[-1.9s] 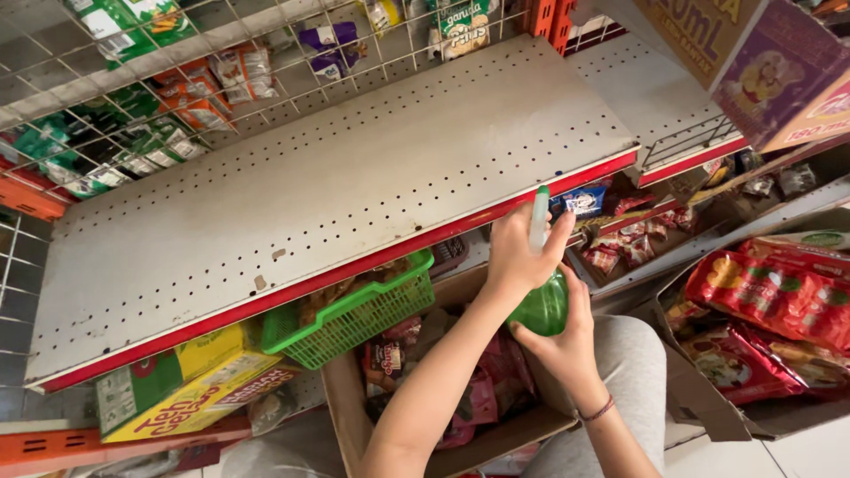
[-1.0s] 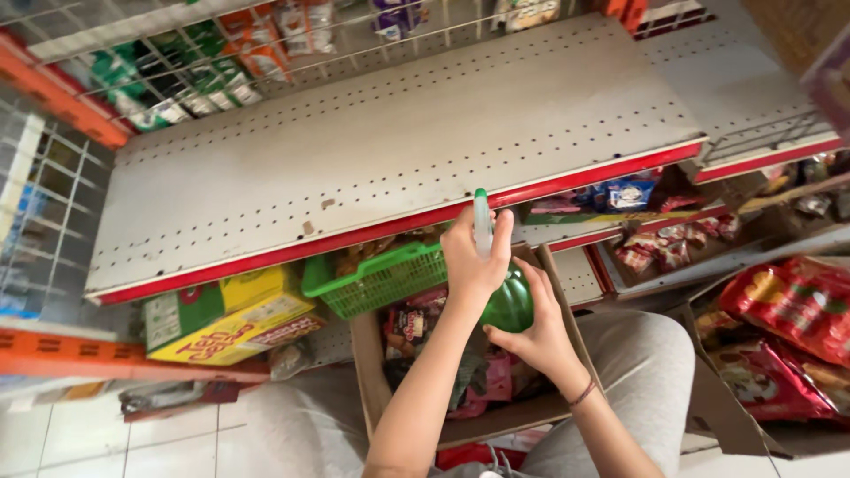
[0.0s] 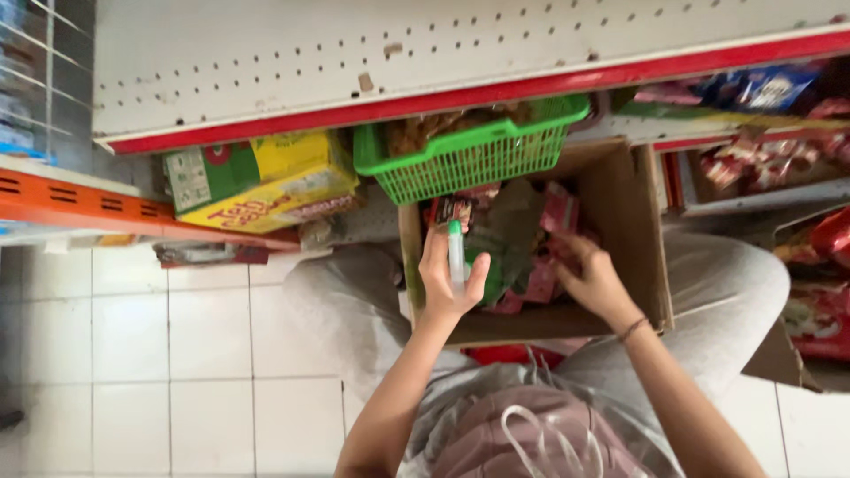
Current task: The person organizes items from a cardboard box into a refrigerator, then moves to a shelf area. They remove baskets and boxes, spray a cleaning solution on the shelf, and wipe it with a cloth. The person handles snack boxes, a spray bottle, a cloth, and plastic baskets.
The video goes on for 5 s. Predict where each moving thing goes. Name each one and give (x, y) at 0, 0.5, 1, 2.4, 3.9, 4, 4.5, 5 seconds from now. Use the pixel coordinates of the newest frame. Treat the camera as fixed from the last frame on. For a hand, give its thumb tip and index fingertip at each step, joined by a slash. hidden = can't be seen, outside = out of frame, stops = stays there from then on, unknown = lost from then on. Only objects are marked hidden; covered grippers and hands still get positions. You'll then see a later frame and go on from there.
green spray bottle: (473, 274) (454, 305) (459, 295) (445, 293) stops
grey-brown wiping cloth: (515, 215) (515, 215) (518, 217) (622, 362) outside outside outside outside
left hand: (484, 252)/(463, 226) (483, 301)/(454, 266) (478, 311)/(458, 253) (514, 273)/(488, 204) (650, 77)/(705, 34) (570, 48)/(615, 9) (640, 73)/(680, 31) (662, 26)/outside
right hand: (556, 264)/(555, 233) (528, 249)/(543, 235) (521, 236)/(524, 230) (584, 301)/(563, 262) outside outside outside outside

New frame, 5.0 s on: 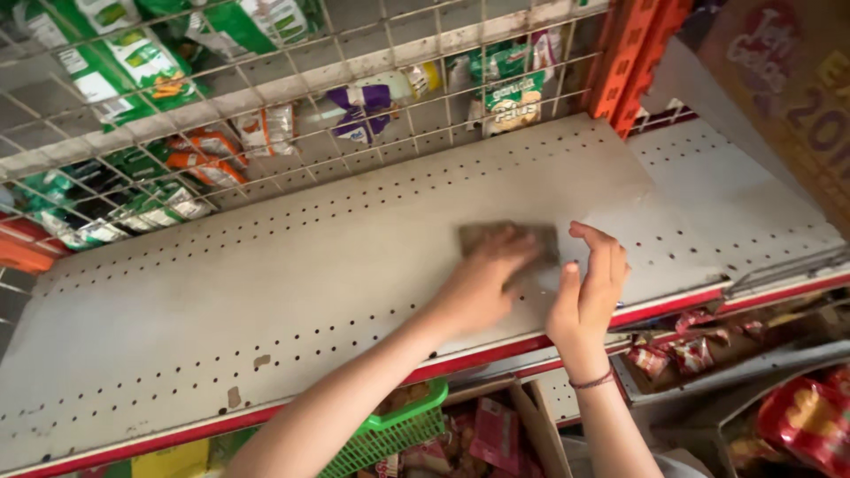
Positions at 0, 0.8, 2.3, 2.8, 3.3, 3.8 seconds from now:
grey-brown wiping cloth: (509, 251) (549, 252) (551, 298) (651, 274) (502, 302) (386, 337)
left hand: (509, 284)/(536, 248) (542, 282)/(566, 248) (550, 348)/(577, 315) (655, 318)/(677, 284) (506, 352)/(524, 329) (385, 387)/(395, 369)
right hand: (569, 260)/(576, 227) (693, 335)/(698, 310) (694, 380)/(690, 365) (672, 379)/(670, 364) (603, 383)/(599, 367) (512, 392)/(503, 376)

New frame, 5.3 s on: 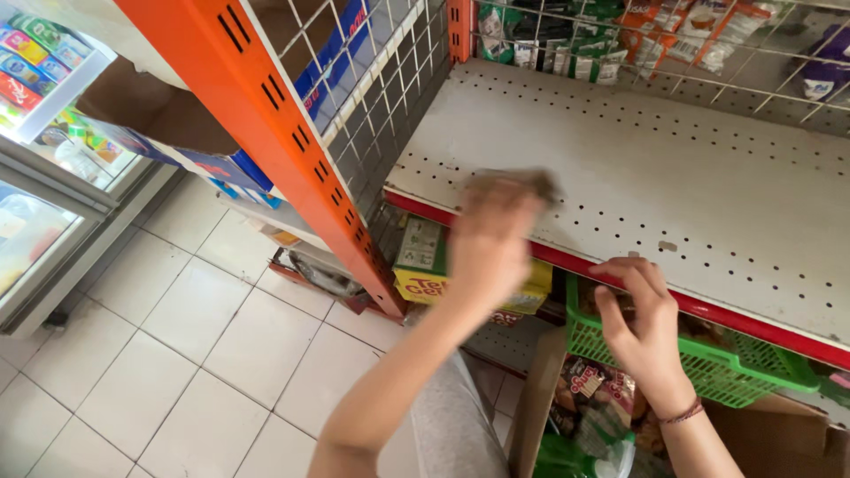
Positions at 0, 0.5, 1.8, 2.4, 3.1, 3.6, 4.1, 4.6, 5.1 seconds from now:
grey-brown wiping cloth: (513, 193) (438, 174) (473, 144) (479, 160) (495, 178) (838, 298) (669, 267) (644, 246) outside
left hand: (513, 223)/(533, 200) (441, 204)/(444, 175) (488, 173)/(488, 157) (508, 180)/(496, 171) (522, 200)/(514, 174) outside (646, 293)/(672, 293) (633, 282)/(662, 273) outside
right hand: (604, 291)/(599, 274) (574, 243)/(575, 214) (555, 244)/(551, 231) (718, 266)/(689, 261) (801, 314)/(779, 301) outside outside outside outside

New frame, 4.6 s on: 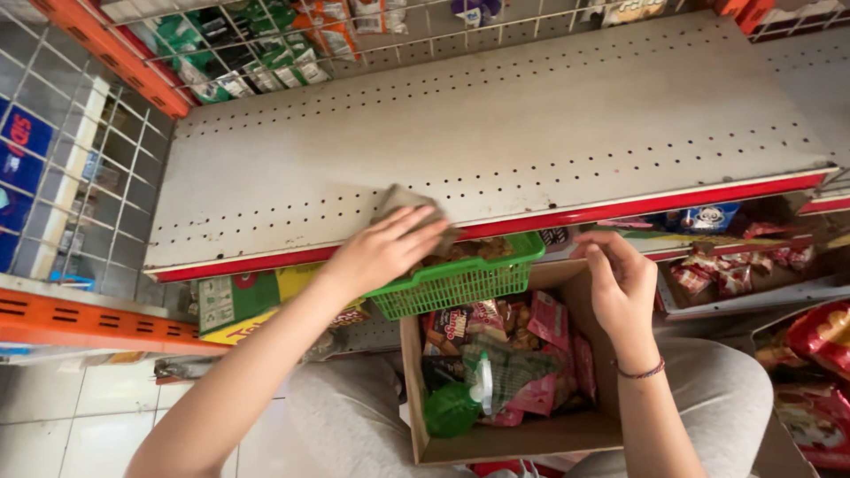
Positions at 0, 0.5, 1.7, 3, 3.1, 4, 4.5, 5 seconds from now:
grey-brown wiping cloth: (413, 219) (654, 187) (420, 216) (200, 246) (229, 240) (265, 274) (505, 381) (494, 369)
left hand: (422, 251)/(438, 233) (667, 224)/(668, 207) (414, 250)/(437, 231) (213, 268)/(208, 231) (259, 274)/(262, 242) (273, 285)/(247, 261) (499, 397)/(487, 370) (506, 406)/(494, 374)
right hand: (592, 247)/(579, 240) (695, 269)/(680, 262) (507, 248)/(496, 244) (358, 275)/(342, 234) (360, 275)/(342, 234) (381, 309)/(351, 278) (589, 382)/(580, 360) (547, 383)/(529, 365)

